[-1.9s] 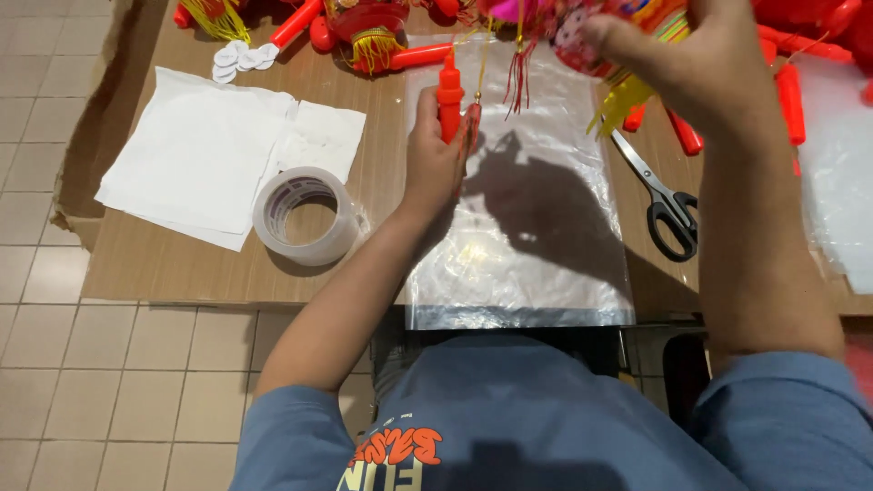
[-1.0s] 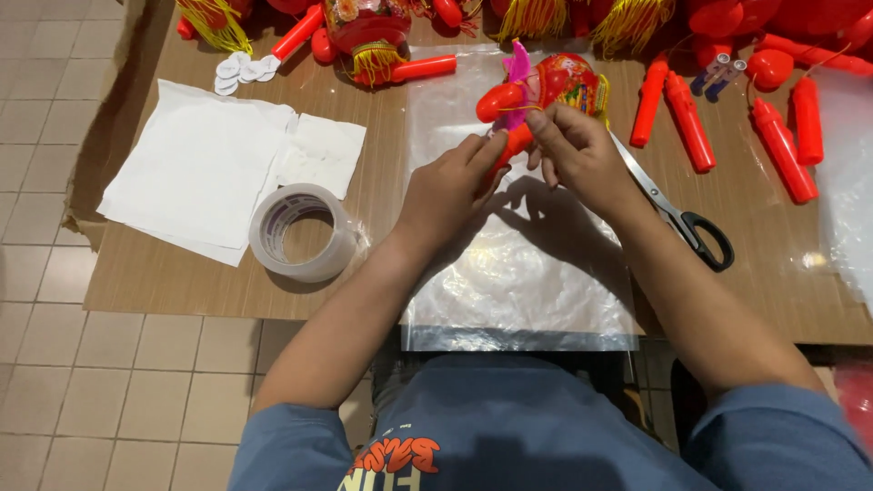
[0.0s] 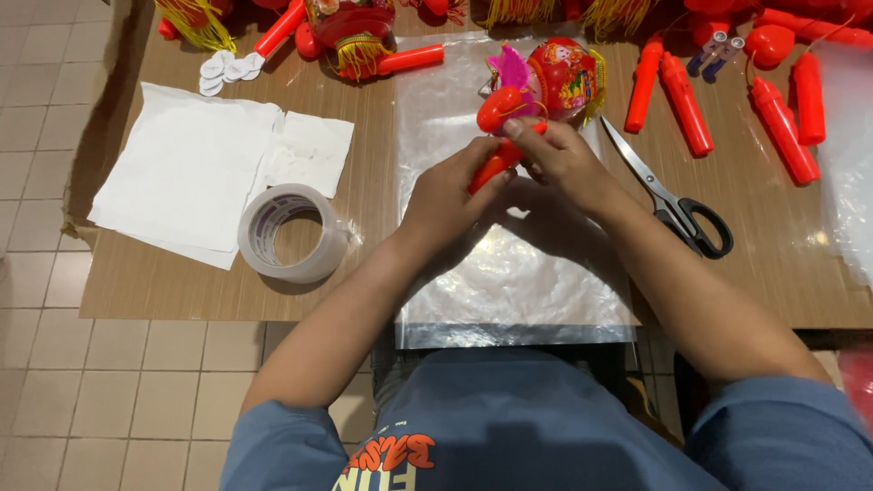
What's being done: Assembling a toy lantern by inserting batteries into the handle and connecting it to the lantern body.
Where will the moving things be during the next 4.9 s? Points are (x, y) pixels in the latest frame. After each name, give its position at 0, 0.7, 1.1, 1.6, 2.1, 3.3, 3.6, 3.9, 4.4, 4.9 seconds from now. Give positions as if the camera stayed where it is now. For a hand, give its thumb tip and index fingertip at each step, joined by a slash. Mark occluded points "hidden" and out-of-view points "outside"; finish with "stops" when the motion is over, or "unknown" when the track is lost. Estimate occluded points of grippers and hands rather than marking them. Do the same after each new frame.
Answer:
red tube lantern handle: (496, 164) (496, 160) (492, 164) (494, 166) (473, 194) (473, 194) (493, 167) (462, 195) (487, 152) (483, 164)
small red handle cap on a wire: (533, 130) (531, 127) (529, 132) (531, 130) (516, 147) (524, 142) (525, 141) (521, 145) (513, 130) (520, 133)
left hand: (517, 177)/(506, 149) (516, 176)/(499, 145) (499, 160)/(507, 157) (518, 177)/(503, 160) (495, 153)/(510, 170) (499, 157)/(502, 185) (507, 171)/(503, 187) (488, 161)/(492, 196) (494, 158)/(488, 184) (497, 167)/(488, 175)
right hand: (510, 121)/(518, 157) (504, 115)/(517, 166) (506, 116)/(513, 162) (506, 118)/(511, 163) (496, 117)/(517, 161) (523, 151)/(505, 134) (515, 149)/(506, 136) (518, 162)/(505, 134) (523, 149)/(510, 113) (515, 147)/(515, 121)

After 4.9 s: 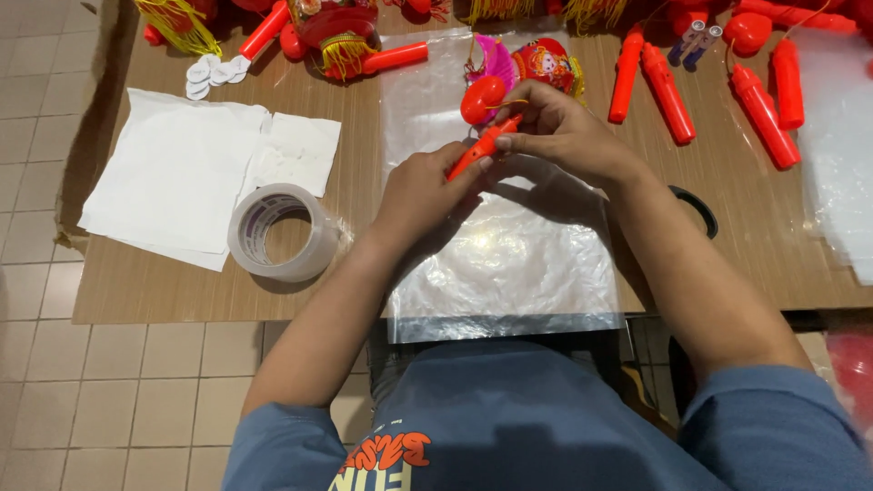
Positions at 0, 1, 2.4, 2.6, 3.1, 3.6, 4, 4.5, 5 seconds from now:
red tube lantern handle: (471, 160) (440, 140) (479, 155) (479, 149) (475, 154) (474, 148) (467, 144) (484, 130) (531, 148)
small red handle cap on a wire: (506, 128) (475, 166) hidden hidden hidden hidden hidden hidden (477, 153)
blue and silver battery: (686, 41) (686, 41) (503, 97) (487, 89) (488, 101) hidden hidden hidden hidden
blue and silver battery: (703, 46) (703, 46) (526, 96) (508, 87) (510, 96) (492, 86) (495, 90) (498, 94) (508, 136)
left hand: (485, 162)/(477, 171) (447, 123)/(472, 125) (496, 173)/(498, 152) (493, 172)/(498, 147) (486, 172)/(495, 143) (478, 176)/(491, 141) (485, 162)/(483, 139) (487, 161)/(479, 117) (475, 163)/(474, 157)
right hand: (501, 142)/(500, 117) (511, 160)/(503, 131) (513, 111)/(497, 82) (496, 108)/(476, 77) (501, 118)/(481, 88) (478, 102)/(458, 66) (465, 117)/(449, 66) (494, 127)/(480, 110) (513, 159)/(517, 147)

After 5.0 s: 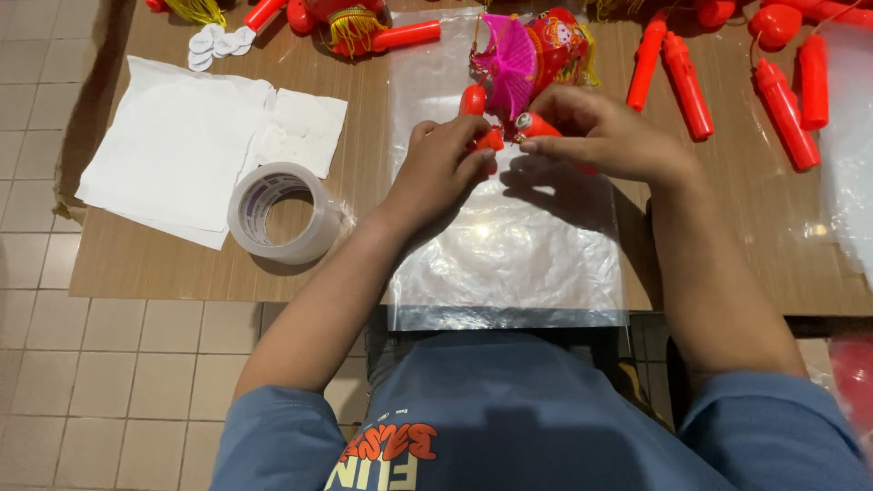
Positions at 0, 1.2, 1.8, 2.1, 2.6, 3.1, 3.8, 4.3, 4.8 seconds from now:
red tube lantern handle: (548, 136) (521, 147) (514, 148) (520, 147) (524, 133) stops
small red handle cap on a wire: (491, 139) (474, 142) (474, 141) (476, 135) (472, 126) (468, 120) (462, 120) stops
left hand: (488, 150)/(488, 143) (474, 127)/(471, 155) (477, 130)/(478, 143) (490, 145)/(492, 128) (478, 132)/(486, 124) (472, 123)/(481, 115) (473, 122)/(478, 105) (469, 116)/(474, 104) (478, 126)/(478, 107)
right hand: (528, 147)/(533, 135) (508, 165)/(494, 136) (502, 161)/(492, 136) (504, 163)/(498, 137) (514, 153)/(514, 133) (511, 152)/(520, 121) (514, 141)/(509, 124) (514, 146)/(507, 119) (520, 136)/(504, 124)

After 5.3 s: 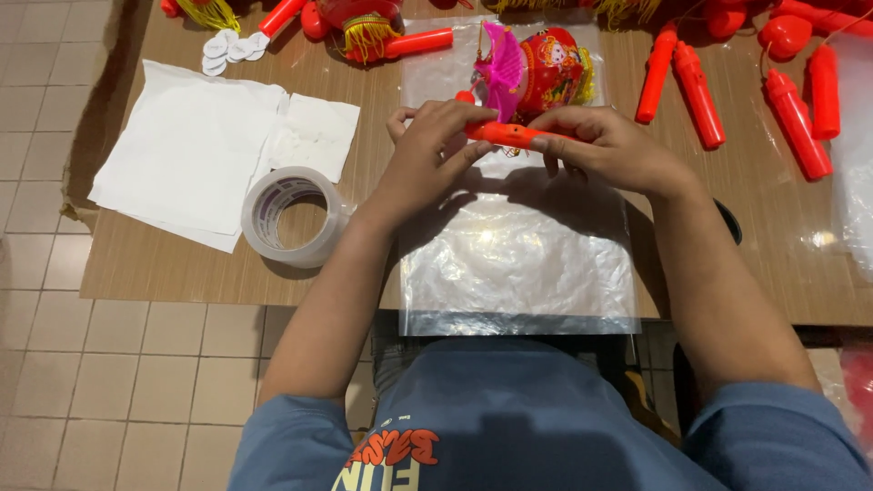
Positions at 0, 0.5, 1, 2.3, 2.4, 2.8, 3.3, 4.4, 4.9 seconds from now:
red toy lantern with pink roof and yellow tassel: (542, 67) (542, 67) (542, 67) (542, 67) (542, 67) (517, 92) (503, 126) (478, 86) (475, 85)
red tube lantern handle: (532, 138) (532, 142) (539, 140) (544, 149) (545, 141) (596, 88) (611, 84) (609, 76) (596, 67)
small red handle cap on a wire: (479, 131) (481, 138) (488, 136) (496, 131) (495, 115) (568, 40) (604, 8) (607, 6) (587, 9)
left hand: (496, 148)/(496, 115) (496, 154)/(497, 127) (498, 154)/(502, 124) (495, 138)/(505, 110) (494, 135)/(488, 85) (439, 133)/(434, 73) (524, 185)/(514, 161) (447, 101)/(463, 86) (437, 99)/(449, 86)
right hand: (535, 144)/(519, 139) (537, 143)/(524, 151) (539, 146)/(524, 139) (546, 145)/(522, 163) (550, 142)/(531, 160) (605, 102)/(578, 85) (622, 91)/(560, 77) (615, 54)/(587, 99) (601, 50)/(580, 100)

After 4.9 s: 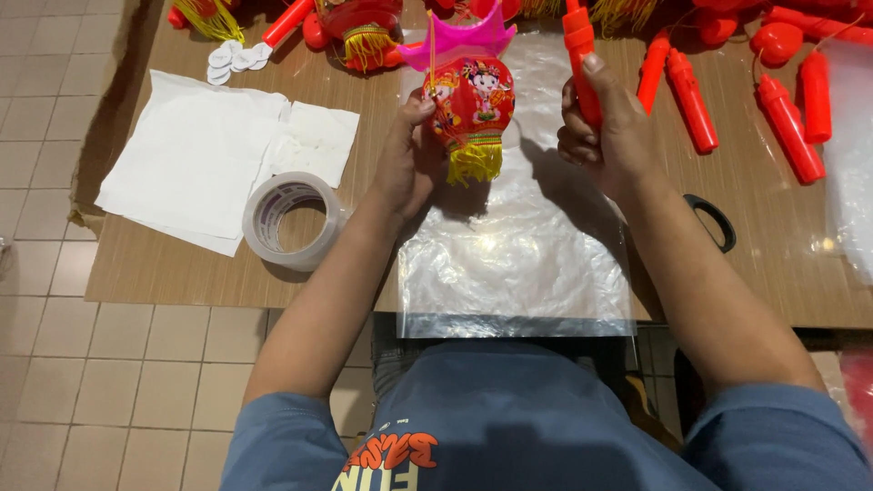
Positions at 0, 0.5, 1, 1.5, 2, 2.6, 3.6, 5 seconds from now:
red toy lantern with pink roof and yellow tassel: (469, 93) (482, 99) (495, 110) (458, 94) (461, 101) (449, 90) (439, 69) (439, 69)
red tube lantern handle: (585, 75) (594, 77) (605, 72) (601, 75) (583, 83) (513, 122) (505, 143) (502, 144)
small red handle cap on a wire: (576, 19) (588, 18) (602, 15) (597, 15) (571, 26) (474, 91) (459, 125) (454, 123)
left hand: (432, 107)/(444, 95) (468, 140)/(446, 74) (476, 161)/(476, 81) (451, 149)/(469, 79) (469, 147)/(457, 72) (447, 130)/(427, 55) (477, 133)/(470, 111) (470, 129)/(475, 109)
right hand: (590, 58)/(571, 107) (597, 58)/(578, 109) (612, 48)/(588, 105) (605, 52)/(589, 110) (582, 74)/(573, 120) (512, 134)/(508, 132) (498, 153)/(485, 119) (500, 156)/(486, 126)

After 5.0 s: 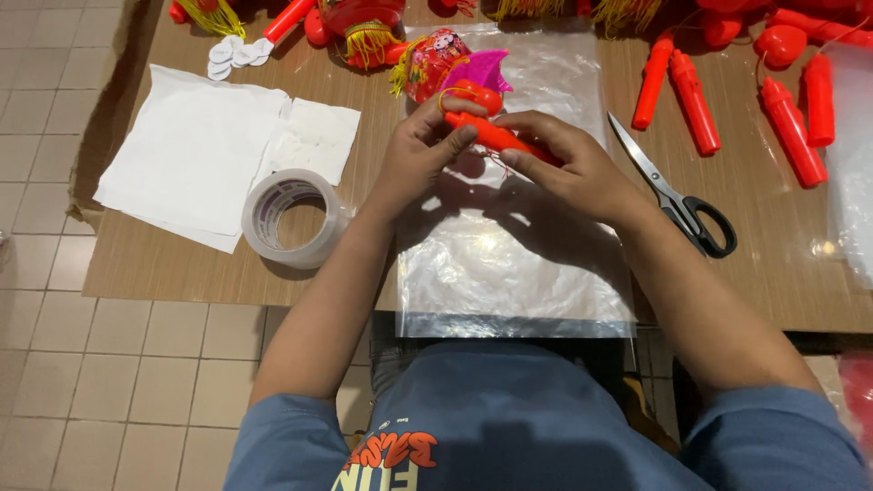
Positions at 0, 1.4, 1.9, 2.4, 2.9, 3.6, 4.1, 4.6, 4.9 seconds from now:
red tube lantern handle: (509, 143) (503, 150) (507, 147) (510, 152) (509, 152) (551, 111) (560, 126) (572, 120) (578, 120)
small red handle cap on a wire: (461, 121) (462, 119) (463, 118) (472, 117) (446, 116) (466, 140) (491, 171) stops
blue and silver battery: hidden hidden hidden hidden (473, 134) (550, 64) (567, 74) (587, 84) hidden
left hand: (477, 128)/(483, 108) (480, 125)/(478, 121) (483, 120)/(473, 116) (481, 120)/(484, 103) (466, 110)/(454, 127) (545, 215)/(558, 191) (588, 293)/(621, 253) (573, 297)/(604, 243) (622, 370)/(662, 289)
right hand: (507, 155)/(493, 126) (505, 153)/(492, 160) (495, 160)/(497, 144) (507, 144)/(493, 162) (495, 163)/(520, 146) (536, 99)/(546, 107) (570, 82)/(549, 111) (596, 76)/(565, 119) (601, 80)/(572, 116)

